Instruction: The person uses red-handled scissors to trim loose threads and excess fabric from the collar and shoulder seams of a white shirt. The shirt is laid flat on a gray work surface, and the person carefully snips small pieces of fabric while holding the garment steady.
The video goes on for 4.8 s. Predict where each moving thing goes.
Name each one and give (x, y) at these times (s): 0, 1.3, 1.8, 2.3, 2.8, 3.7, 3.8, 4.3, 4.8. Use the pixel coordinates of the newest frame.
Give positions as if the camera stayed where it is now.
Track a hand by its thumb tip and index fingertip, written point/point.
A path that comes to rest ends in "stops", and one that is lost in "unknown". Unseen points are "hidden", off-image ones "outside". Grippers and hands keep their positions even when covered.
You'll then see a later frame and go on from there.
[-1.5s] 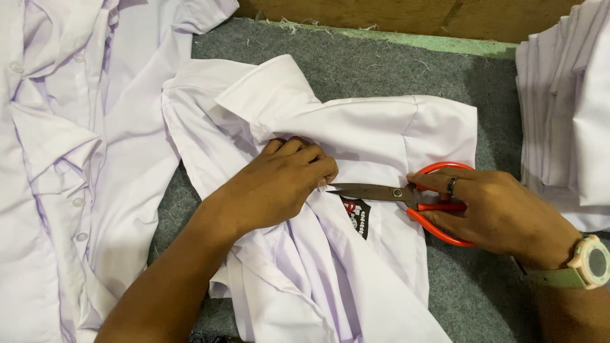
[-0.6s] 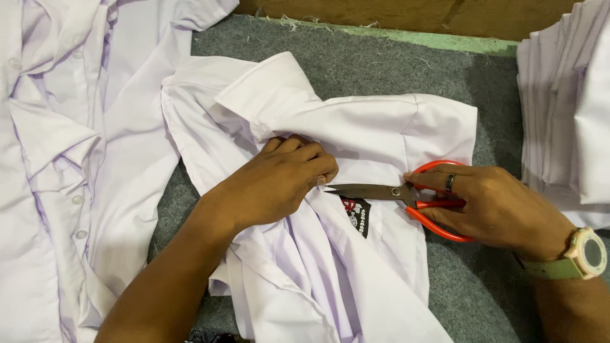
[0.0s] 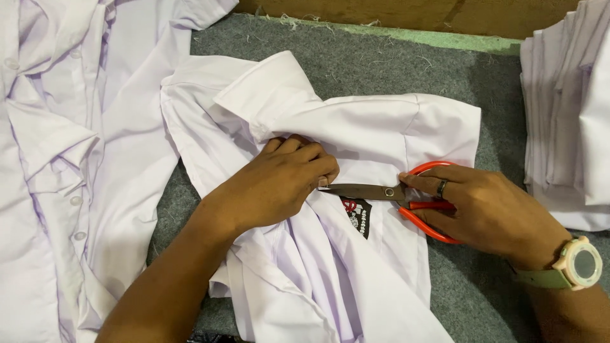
red-handled scissors: (396, 193) (413, 192) (414, 191) (405, 190) (408, 191) (401, 188) (397, 188) (388, 188) (421, 165)
left hand: (315, 179)/(321, 187) (323, 186)/(335, 184) (322, 177)/(321, 186) (324, 171)/(319, 180) (321, 168)/(318, 178) (326, 171)/(321, 179) (324, 170)/(319, 180) (317, 170)/(316, 178) (121, 89)/(133, 92)
right hand: (414, 211)/(399, 175) (432, 209)/(417, 182) (430, 213)/(428, 176) (421, 211)/(411, 177) (425, 212)/(419, 177) (416, 209)/(406, 174) (414, 208)/(404, 171) (405, 207)/(399, 177) (442, 190)/(439, 149)

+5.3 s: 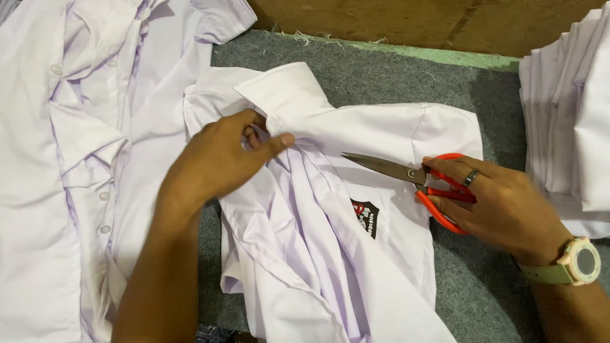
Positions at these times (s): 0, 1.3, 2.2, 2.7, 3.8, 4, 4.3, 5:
red-handled scissors: (417, 176) (416, 180) (414, 184) (417, 183) (414, 182) (414, 182) (413, 184) (410, 195)
left hand: (293, 135)/(265, 144) (315, 138)/(310, 94) (312, 133)/(298, 106) (322, 157)/(313, 150) (326, 164)/(309, 159) (325, 164)/(308, 159) (327, 170)/(308, 161) (325, 187)/(318, 172)
right hand: (432, 199)/(432, 163) (425, 201)/(425, 161) (423, 201)/(422, 166) (425, 201)/(427, 165) (424, 200)/(427, 165) (424, 200)/(428, 163) (427, 204)/(427, 165) (423, 217)/(414, 176)

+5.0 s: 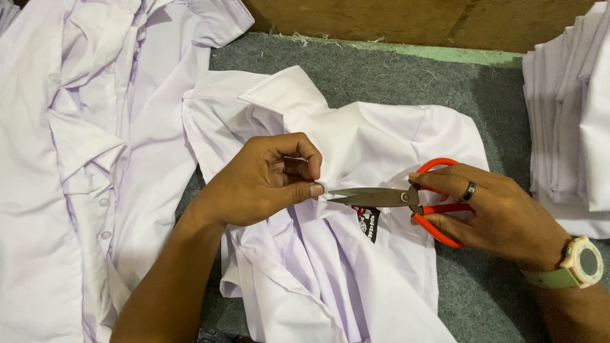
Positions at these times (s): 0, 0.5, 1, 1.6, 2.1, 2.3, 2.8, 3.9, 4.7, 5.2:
red-handled scissors: (410, 198) (411, 193) (413, 196) (412, 192) (412, 189) (412, 189) (412, 189) (420, 189) (424, 182) (419, 184)
left hand: (322, 192)/(314, 177) (328, 182)/(325, 173) (330, 186)/(327, 171) (327, 180)/(318, 169) (327, 168)/(318, 170) (327, 166)/(316, 169) (328, 167)/(315, 169) (332, 188)/(317, 153) (332, 185)/(325, 161) (324, 159)/(320, 156)
right hand: (424, 220)/(414, 179) (427, 208)/(422, 170) (427, 216)/(424, 177) (430, 205)/(427, 171) (426, 201)/(429, 168) (427, 205)/(428, 170) (428, 205)/(428, 171) (436, 204)/(433, 166) (437, 200)/(441, 163) (433, 207)/(431, 166)

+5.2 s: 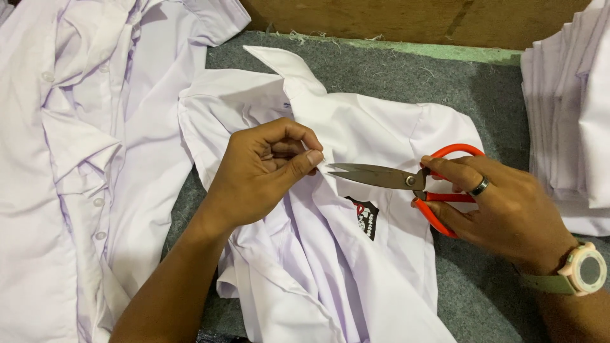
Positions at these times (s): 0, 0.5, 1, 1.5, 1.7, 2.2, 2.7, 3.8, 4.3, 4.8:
left hand: (320, 155)/(316, 153) (322, 153)/(322, 155) (327, 160)/(327, 160) (327, 159)/(329, 160) (327, 159)/(327, 161) (322, 152)/(322, 154) (322, 155)/(314, 143) (324, 158)/(306, 141) stops
right hand: (431, 203)/(429, 162) (430, 197)/(429, 159) (422, 198)/(421, 165) (424, 200)/(422, 165) (425, 200)/(422, 166) (428, 206)/(424, 164) (427, 203)/(423, 170) (422, 204)/(428, 167) (421, 206)/(427, 171) (419, 200)/(433, 166)

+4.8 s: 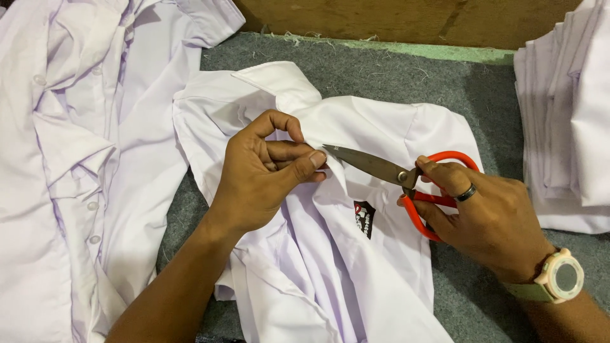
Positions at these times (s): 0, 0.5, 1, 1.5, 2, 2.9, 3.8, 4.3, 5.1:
red-handled scissors: (407, 178) (418, 174) (414, 174) (399, 186) (397, 186) (399, 188) (394, 189) (392, 188) (388, 190)
left hand: (321, 158)/(300, 145) (319, 161)/(322, 142) (313, 159)/(318, 160) (307, 146)/(306, 150) (311, 146)/(306, 155) (303, 173)/(307, 148) (304, 162)/(302, 163) (307, 160)/(305, 160) (309, 157)/(310, 150)
right hand: (416, 200)/(429, 167) (425, 197)/(434, 157) (425, 196)/(429, 159) (413, 204)/(414, 171) (409, 209)/(415, 170) (410, 204)/(414, 172) (407, 206)/(410, 173) (409, 207)/(409, 174) (402, 207)/(406, 177)

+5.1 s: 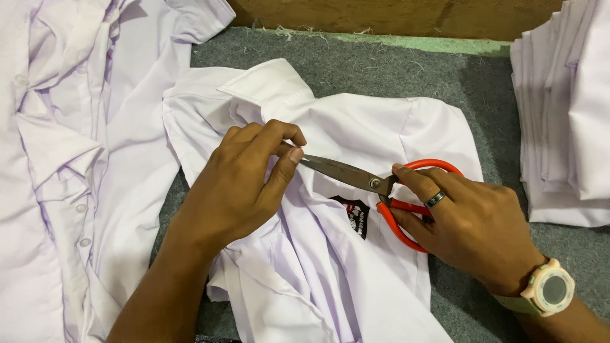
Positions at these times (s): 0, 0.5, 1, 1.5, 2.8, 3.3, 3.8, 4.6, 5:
red-handled scissors: (381, 186) (381, 186) (375, 185) (372, 186) (365, 181) (381, 176) (422, 146) stops
left hand: (298, 154)/(300, 147) (298, 162)/(298, 158) (299, 154)/(297, 156) (298, 153)/(299, 156) (298, 150)/(299, 157) (245, 123)/(246, 125) (295, 338)/outside (286, 167)/(296, 178) (248, 295)/(287, 273)
right hand: (396, 203)/(399, 172) (395, 206)/(399, 170) (388, 200)/(393, 168) (381, 204)/(388, 171) (373, 201)/(383, 167) (390, 193)/(401, 164) (423, 172)/(445, 137) (424, 174)/(441, 141) (426, 173)/(439, 139)

